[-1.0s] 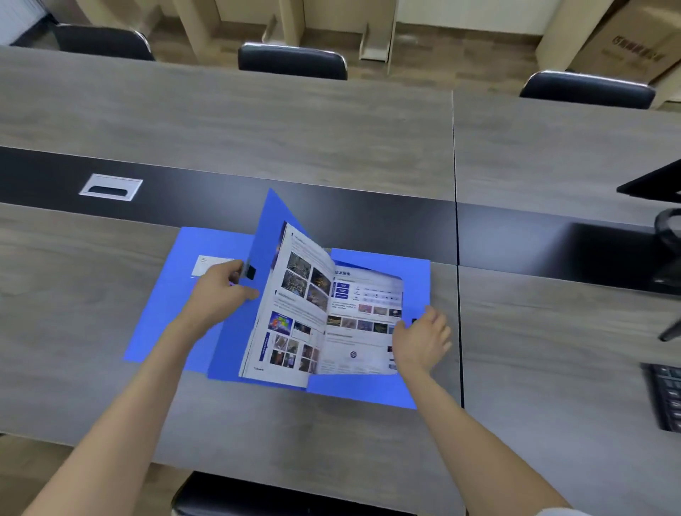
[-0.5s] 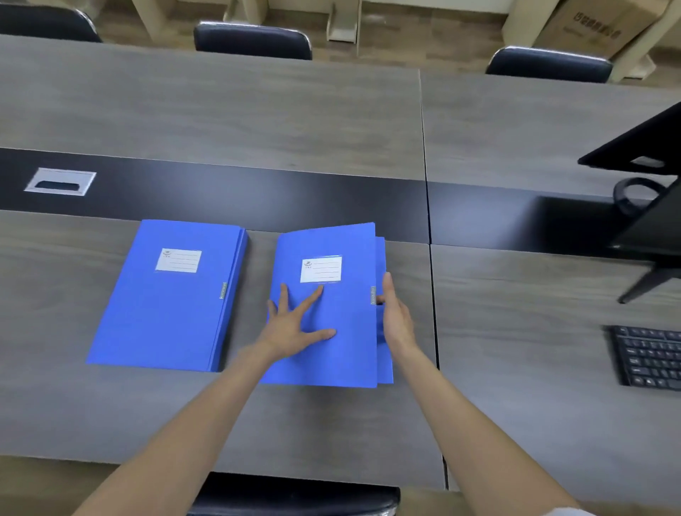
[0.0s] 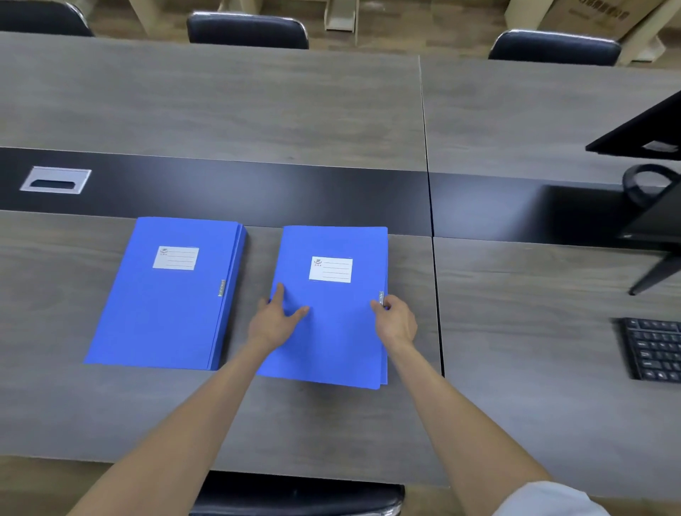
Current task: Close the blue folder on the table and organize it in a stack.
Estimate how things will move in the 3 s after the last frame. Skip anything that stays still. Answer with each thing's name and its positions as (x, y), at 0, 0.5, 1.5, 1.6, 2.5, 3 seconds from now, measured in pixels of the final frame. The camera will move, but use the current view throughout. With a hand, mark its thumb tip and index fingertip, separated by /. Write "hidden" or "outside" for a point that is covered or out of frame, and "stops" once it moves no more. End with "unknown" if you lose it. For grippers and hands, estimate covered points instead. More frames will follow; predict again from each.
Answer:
blue folder with white label: (330, 304) (327, 310) (157, 289) (161, 288) (330, 300) (555, 347)
blue folder with white label: (168, 291) (168, 291) hidden hidden (324, 315) (614, 371)
left hand: (307, 309)/(278, 283) (311, 318)/(266, 288) (118, 280)/(109, 284) (123, 280)/(112, 282) (298, 293)/(282, 286) (527, 353)/(500, 340)
right hand: (378, 304)/(386, 316) (373, 308)/(391, 314) (194, 291)/(206, 293) (199, 291)/(230, 287) (362, 305)/(377, 309) (611, 344)/(595, 349)

